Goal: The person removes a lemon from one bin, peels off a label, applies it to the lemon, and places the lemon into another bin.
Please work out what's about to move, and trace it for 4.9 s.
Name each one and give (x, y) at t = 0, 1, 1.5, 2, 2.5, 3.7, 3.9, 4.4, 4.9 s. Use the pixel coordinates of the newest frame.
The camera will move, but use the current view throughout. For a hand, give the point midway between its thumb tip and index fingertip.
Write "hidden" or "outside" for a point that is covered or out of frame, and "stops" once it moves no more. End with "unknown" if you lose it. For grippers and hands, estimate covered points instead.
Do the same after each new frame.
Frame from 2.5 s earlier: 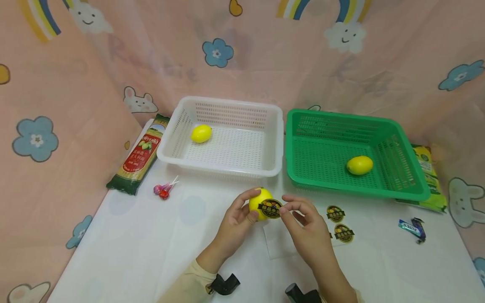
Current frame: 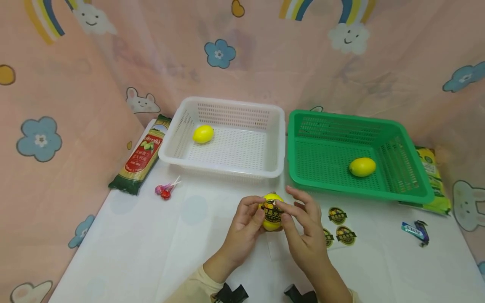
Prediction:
yellow lemon: (272, 211) (270, 206) (273, 206) (271, 205) (269, 205) (267, 201) stops
round black and gold label: (272, 211) (267, 208) (272, 209) (270, 207) (269, 206) (270, 201) (268, 201) (269, 202) (267, 205)
right hand: (285, 205) (279, 202) (279, 203) (283, 199) (282, 198) (281, 196) (277, 197) (284, 195) (280, 198)

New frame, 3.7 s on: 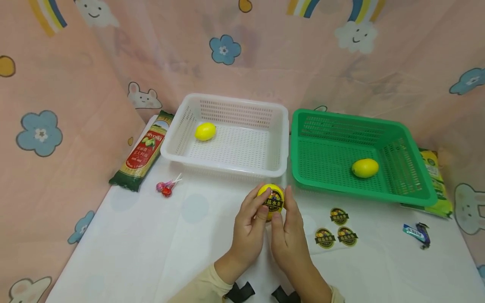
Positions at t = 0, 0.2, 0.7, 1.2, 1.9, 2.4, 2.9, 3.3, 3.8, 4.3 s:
yellow lemon: (271, 201) (270, 201) (271, 202) (268, 204) (269, 205) (265, 202) (263, 200) (267, 196) (294, 173) (332, 149)
round black and gold label: (274, 201) (272, 202) (272, 202) (271, 206) (271, 206) (266, 203) (265, 199) (267, 196) (295, 171) (336, 144)
left hand: (276, 198) (275, 197) (273, 197) (278, 199) (276, 201) (273, 199) (270, 195) (275, 190) (305, 167) (343, 141)
right hand: (285, 196) (281, 197) (288, 196) (283, 199) (291, 197) (336, 184) (370, 190) stops

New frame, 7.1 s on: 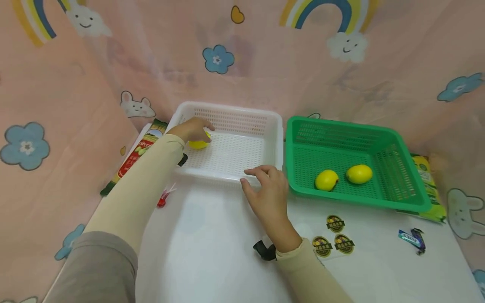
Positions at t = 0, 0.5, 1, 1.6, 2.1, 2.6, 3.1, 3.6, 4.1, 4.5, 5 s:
yellow lemon: (199, 140) (200, 141) (210, 127) (223, 176) (232, 225) (237, 225) stops
round black and gold label: (322, 247) (322, 247) (322, 247) (322, 247) (322, 247) (322, 247) (322, 247) (321, 244) (317, 240) (310, 244) (307, 247)
white sticker backing sheet: (314, 238) (314, 238) (314, 238) (314, 238) (314, 238) (314, 238) (314, 238) (311, 242) (308, 242) (301, 244) (297, 244)
left hand: (220, 137) (216, 139) (226, 122) (238, 169) (245, 215) (251, 216) (291, 227) (314, 243) (309, 237) (303, 246) (304, 249)
right hand: (251, 177) (250, 179) (251, 178) (250, 178) (250, 178) (267, 186) (342, 228) (333, 240) (330, 234) (319, 238) (312, 238)

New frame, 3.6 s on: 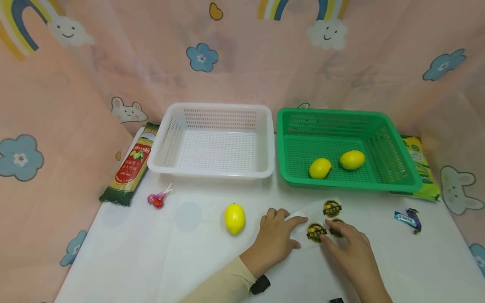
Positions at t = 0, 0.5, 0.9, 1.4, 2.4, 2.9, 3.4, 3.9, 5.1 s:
round black and gold label: (316, 232) (310, 228) (303, 233) (301, 236) (301, 239) (295, 237) (294, 234) (297, 233) (304, 226)
white sticker backing sheet: (304, 231) (299, 230) (291, 233) (288, 232) (282, 236) (277, 233) (276, 229) (280, 230) (269, 237)
left hand: (309, 231) (302, 226) (296, 235) (298, 238) (295, 240) (293, 233) (287, 223) (288, 222) (256, 214)
right hand: (328, 228) (324, 222) (313, 226) (306, 227) (301, 232) (298, 230) (308, 226) (313, 232) (317, 229)

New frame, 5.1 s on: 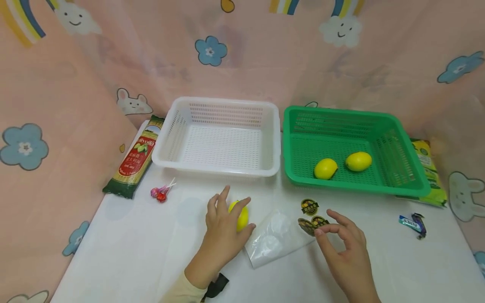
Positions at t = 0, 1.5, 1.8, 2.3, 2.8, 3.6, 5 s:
yellow lemon: (239, 216) (266, 210) (266, 210) (264, 212) (264, 213) (269, 215) (265, 213)
round black and gold label: (308, 226) (272, 213) (271, 214) (267, 216) (267, 217) (271, 219) (267, 215)
left hand: (259, 213) (269, 207) (267, 207) (264, 207) (265, 205) (267, 208) (271, 212)
right hand: (321, 230) (290, 213) (289, 214) (284, 214) (283, 211) (285, 204) (293, 203)

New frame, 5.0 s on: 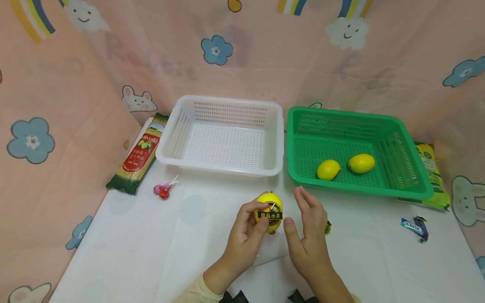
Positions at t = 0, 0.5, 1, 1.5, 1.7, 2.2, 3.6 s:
yellow lemon: (268, 212) (269, 211) (268, 210) (263, 206) (264, 205) (305, 159) (326, 156)
round black and gold label: (270, 215) (272, 214) (269, 213) (265, 208) (266, 206) (306, 157) hidden
left hand: (274, 211) (277, 213) (275, 214) (270, 207) (271, 204) (313, 154) (345, 141)
right hand: (295, 202) (285, 210) (324, 194) (371, 185) (369, 188) stops

